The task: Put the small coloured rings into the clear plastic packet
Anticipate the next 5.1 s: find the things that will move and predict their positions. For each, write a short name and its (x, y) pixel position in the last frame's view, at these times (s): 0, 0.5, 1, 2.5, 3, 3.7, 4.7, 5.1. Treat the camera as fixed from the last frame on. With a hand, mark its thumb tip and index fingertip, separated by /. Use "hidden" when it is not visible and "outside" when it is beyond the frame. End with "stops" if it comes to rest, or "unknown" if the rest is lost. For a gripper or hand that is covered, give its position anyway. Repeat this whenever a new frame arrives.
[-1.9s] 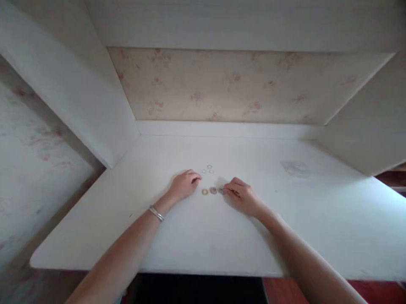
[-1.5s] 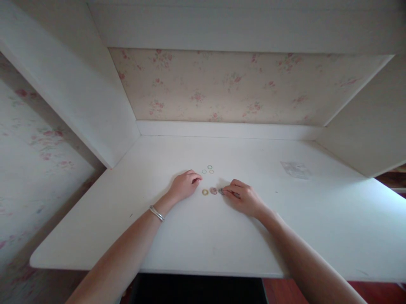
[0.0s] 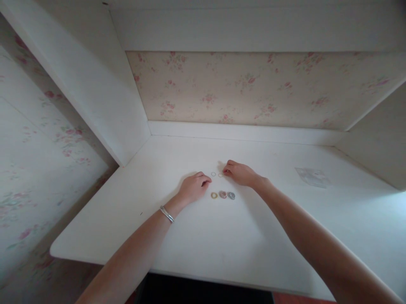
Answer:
thin green ring: (223, 172) (224, 171) (222, 171) hidden hidden (243, 196) stops
right hand: (225, 172)/(225, 174) (228, 169)/(228, 171) (224, 172)/(222, 172) (230, 172)/(227, 172) (228, 173)/(229, 173) (247, 195)/(248, 199) (226, 173)/(224, 175) (229, 175)/(229, 176)

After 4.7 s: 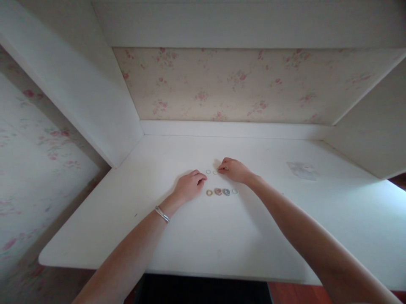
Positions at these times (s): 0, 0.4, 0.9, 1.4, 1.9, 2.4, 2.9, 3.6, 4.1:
thin green ring: (219, 171) (221, 172) (238, 187) (236, 191) stops
thin pale green ring: (208, 171) (208, 171) (208, 171) (208, 171) (209, 171) (222, 179) (237, 191) stops
left hand: (204, 180)/(207, 180) (204, 180)/(207, 180) (205, 180)/(208, 180) (205, 180)/(208, 180) (212, 174)/(212, 173) (226, 178)/(225, 180) (243, 192)/(241, 193) (199, 180)/(200, 181) (198, 181)/(200, 181)
right hand: (220, 170)/(218, 172) (223, 171)/(223, 173) (242, 188)/(240, 190) (243, 194)/(242, 197) (266, 181)/(256, 175) (259, 183)/(254, 178) (258, 182)/(253, 178) (226, 178)/(224, 178) (216, 174)/(217, 177)

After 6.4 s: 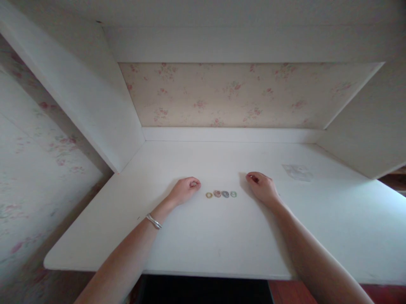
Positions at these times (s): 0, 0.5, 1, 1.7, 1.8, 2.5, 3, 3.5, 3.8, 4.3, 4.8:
clear plastic compartment box: (297, 173) (297, 173) (297, 173) (297, 173) (297, 173) (296, 172) (238, 156) (189, 169) (192, 171) (194, 176) (202, 174)
clear plastic lid: (297, 171) (297, 171) (297, 171) (296, 170) (296, 170) (295, 170) (238, 153) (191, 165) (195, 167) (208, 156) (234, 163)
left hand: (199, 185)/(200, 185) (199, 185)/(200, 184) (199, 185)/(200, 185) (199, 185)/(200, 185) (199, 185)/(200, 185) (199, 185)/(200, 185) (200, 181)/(197, 172) (197, 178)/(184, 162) (197, 180)/(190, 166) (203, 182)/(193, 166) (206, 179)/(197, 164)
right hand: (248, 177)/(246, 177) (248, 178)/(246, 177) (248, 178)/(245, 178) (268, 168)/(272, 161) (275, 166)/(285, 158) (287, 173)/(294, 167) (238, 158)/(241, 150) (187, 175)/(190, 160) (192, 176)/(194, 163) (208, 156)/(206, 157) (240, 162)/(236, 162)

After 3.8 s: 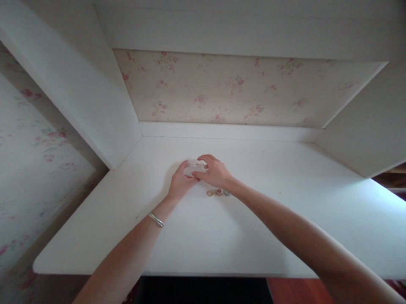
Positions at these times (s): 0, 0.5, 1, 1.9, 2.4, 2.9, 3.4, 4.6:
clear plastic compartment box: (195, 170) (197, 175) (204, 172) (210, 173) stops
clear plastic lid: (197, 165) (212, 154) (238, 161) (240, 169) stops
left hand: (200, 179)/(192, 164) (206, 181)/(195, 164) (209, 178)/(199, 162) (209, 180)/(208, 170) (209, 181)/(211, 175) (210, 183)/(214, 180) (212, 188)/(213, 189) (207, 174)/(208, 174)
right hand: (195, 174)/(197, 161) (212, 154)/(210, 155) (244, 160)/(240, 160) (250, 168)/(247, 164) (251, 172)/(248, 173) (251, 174)/(248, 169) (250, 172)/(249, 168) (245, 171)/(242, 169)

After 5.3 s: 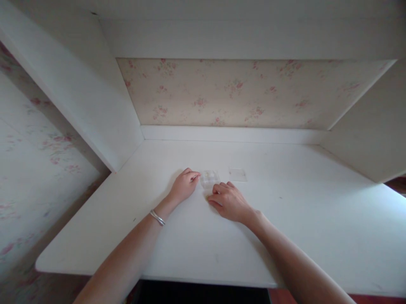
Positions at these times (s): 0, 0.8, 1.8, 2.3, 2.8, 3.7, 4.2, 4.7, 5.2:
left hand: (199, 176)/(202, 176) (206, 200)/(209, 197) (207, 192)/(207, 194) (208, 174)/(208, 175) (207, 178)/(208, 178) (206, 200)/(208, 201) (209, 190)/(209, 193) (208, 174)/(208, 176) (207, 187)/(209, 184)
right hand: (212, 201)/(211, 203) (210, 174)/(208, 176) (220, 190)/(216, 193) (213, 201)/(214, 205) (217, 198)/(215, 200) (214, 171)/(211, 172) (232, 180)/(228, 180) (223, 194)/(221, 193) (222, 198)/(218, 198)

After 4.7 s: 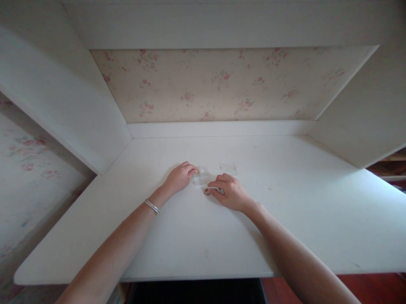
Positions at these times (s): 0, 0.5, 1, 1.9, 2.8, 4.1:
thin pink ring: (207, 192) (204, 193) (204, 193) (209, 169) hidden hidden
left hand: (195, 170)/(197, 173) (194, 184)/(197, 181) (194, 185)/(198, 185) (199, 189)/(202, 185) (207, 195)/(207, 195) (207, 172)/(206, 174)
right hand: (211, 190)/(209, 189) (209, 194)/(206, 195) (208, 193)/(205, 195) (212, 169)/(209, 169) (219, 174)/(216, 175) (214, 193)/(209, 196)

